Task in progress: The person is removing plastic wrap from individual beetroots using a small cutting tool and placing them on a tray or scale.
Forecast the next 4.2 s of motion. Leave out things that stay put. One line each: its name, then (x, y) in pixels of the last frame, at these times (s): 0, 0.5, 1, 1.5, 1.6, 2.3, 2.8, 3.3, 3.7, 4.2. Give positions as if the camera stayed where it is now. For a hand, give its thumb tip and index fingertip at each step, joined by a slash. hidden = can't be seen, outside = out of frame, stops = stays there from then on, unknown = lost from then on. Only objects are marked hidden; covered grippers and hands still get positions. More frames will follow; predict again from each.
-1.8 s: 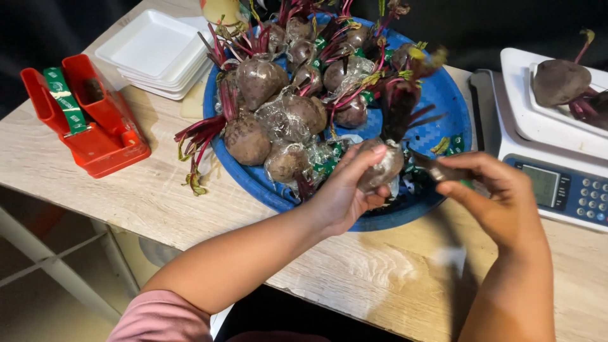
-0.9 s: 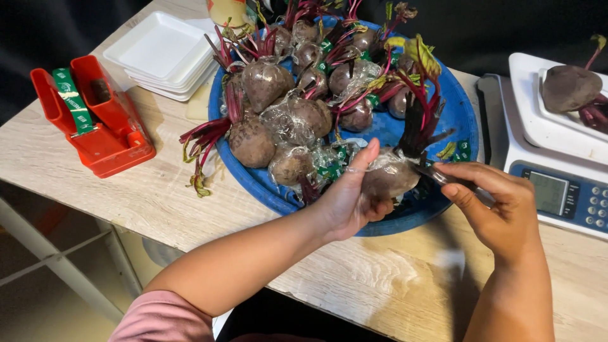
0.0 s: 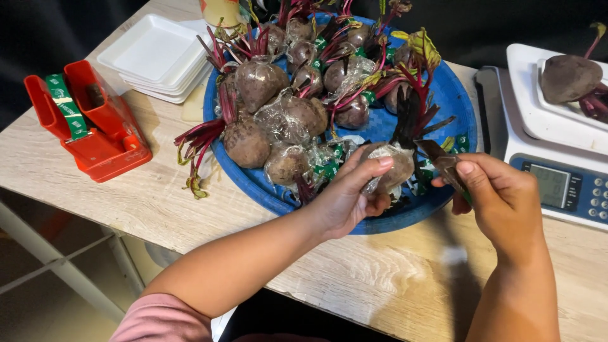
clear and green utility knife: (453, 176) (447, 181) (446, 183) (448, 173) (456, 175) (464, 183) (463, 184) (463, 182) (453, 179) (463, 182)
left hand: (388, 163)/(382, 145) (396, 168)/(390, 150) (400, 174)/(390, 150) (401, 170)/(382, 140) (396, 169)/(387, 143) (397, 175)/(395, 150) (398, 179)/(394, 144) (399, 176)/(386, 140) stops
right hand: (463, 164)/(446, 168) (453, 169)/(435, 176) (448, 172)/(432, 179) (440, 173)/(435, 163) (448, 174)/(442, 163) (447, 182)/(443, 171) (448, 186)/(443, 176) (456, 181)/(446, 175) (451, 173)/(442, 180) (455, 181)/(447, 176)

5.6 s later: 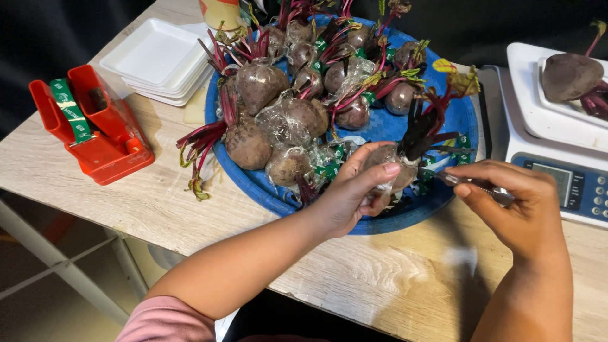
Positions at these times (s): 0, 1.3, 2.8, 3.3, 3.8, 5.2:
plastic-wrapped beetroot with long stems: (391, 168) (389, 170) (386, 169) (387, 164) (379, 157) (393, 169)
clear and green utility knife: (472, 186) (458, 179) (451, 178) (456, 173) (475, 169) (465, 177)
left hand: (394, 168)/(394, 148) (399, 173)/(396, 153) (405, 178)/(395, 157) (407, 176)/(385, 148) (393, 165)/(363, 128) (404, 177)/(391, 145)
right hand: (457, 185)/(451, 176) (432, 182)/(436, 166) (424, 176)/(432, 161) (423, 161)/(438, 157) (461, 160)/(460, 158) (462, 165)/(462, 178)

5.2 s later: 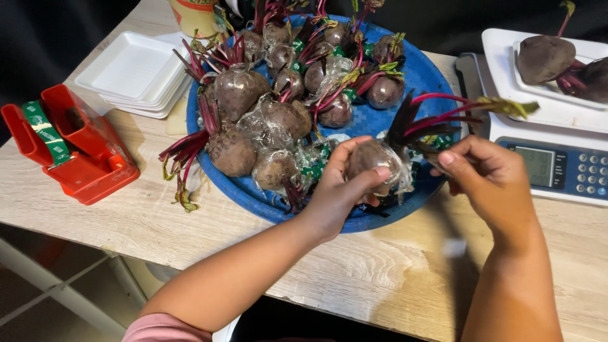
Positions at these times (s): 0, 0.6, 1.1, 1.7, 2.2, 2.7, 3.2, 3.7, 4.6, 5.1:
plastic-wrapped beetroot with long stems: (374, 164) (366, 159) (365, 157) (368, 160) (372, 164) (370, 162) (362, 151) (359, 151) (368, 161) (368, 161)
clear and green utility knife: (446, 167) (440, 176) (454, 175) (433, 167) (430, 172) (425, 189) (435, 165) (454, 168) (436, 193) (446, 175)
left hand: (384, 173)/(371, 141) (385, 174)/(355, 132) (378, 167)/(356, 132) (384, 172)/(359, 134) (393, 181)/(366, 138) (393, 181)/(360, 135) (380, 171)/(350, 126) (378, 169)/(345, 125) (385, 180)/(361, 133) (369, 157)/(365, 137)
right hand: (442, 155)/(443, 168) (440, 164)/(442, 180) (450, 154)/(453, 174) (433, 147)/(435, 172) (427, 153)/(428, 181) (417, 155)/(417, 189) (427, 157)/(428, 168) (414, 167)/(441, 162) (425, 162)/(424, 193) (445, 156)/(439, 172)

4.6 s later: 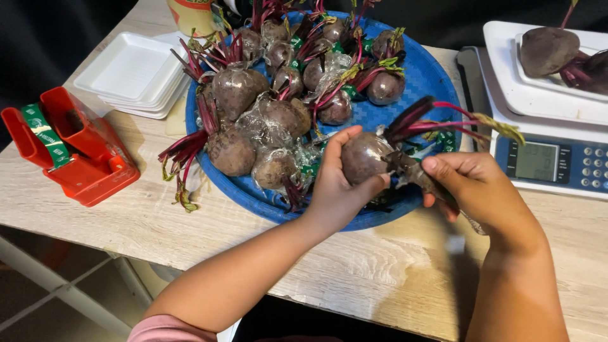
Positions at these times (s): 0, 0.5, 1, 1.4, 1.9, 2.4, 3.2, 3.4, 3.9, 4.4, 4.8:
clear and green utility knife: (437, 189) (447, 171) (442, 164) (455, 166) (444, 174) (444, 162) (434, 154) (429, 158) (425, 167) (424, 173) (429, 179)
left hand: (385, 177)/(360, 129) (368, 154)/(364, 134) (371, 156)/(366, 133) (374, 161)/(359, 129) (378, 162)/(357, 128) (368, 153)/(349, 123) (382, 169)/(348, 135) (385, 171)/(350, 136) (386, 174)/(354, 139) (388, 180)/(361, 144) (380, 173)/(348, 138)
right hand: (425, 159)/(425, 190) (445, 151)/(440, 168) (444, 143)/(437, 164) (455, 143)/(450, 160) (442, 152)/(438, 174) (440, 149)/(439, 159) (433, 141)/(428, 151) (424, 148)/(421, 155) (417, 154)/(411, 160) (416, 156)/(409, 169) (418, 151)/(412, 166)

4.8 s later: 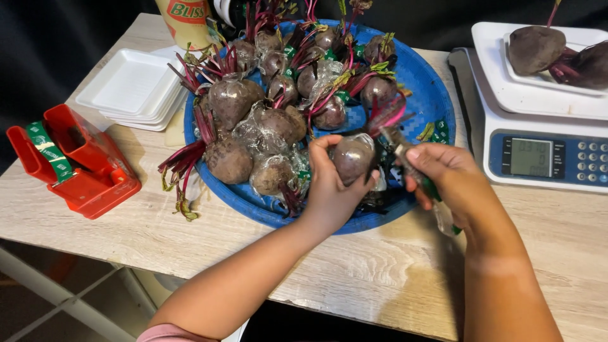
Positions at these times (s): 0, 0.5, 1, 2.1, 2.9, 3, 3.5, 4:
plastic-wrapped beetroot with long stems: (354, 159) (358, 155) (357, 150) (345, 144) (352, 147) (354, 148) (361, 154) (361, 155)
clear and green utility knife: (421, 180) (428, 170) (418, 170) (440, 157) (447, 158) (445, 157) (449, 158) (444, 139)
left hand: (373, 175)/(339, 142) (344, 153)/(339, 142) (377, 171)/(350, 131) (365, 162)/(328, 125) (372, 166)/(335, 126) (373, 167)/(338, 127) (375, 175)/(350, 133) (367, 177)/(355, 138)
right hand: (408, 153)/(403, 168) (421, 143)/(419, 159) (423, 142)/(407, 145) (411, 160)/(418, 144) (415, 154)/(424, 138) (414, 155)/(423, 139) (449, 150)/(453, 146) (452, 138)/(449, 132)

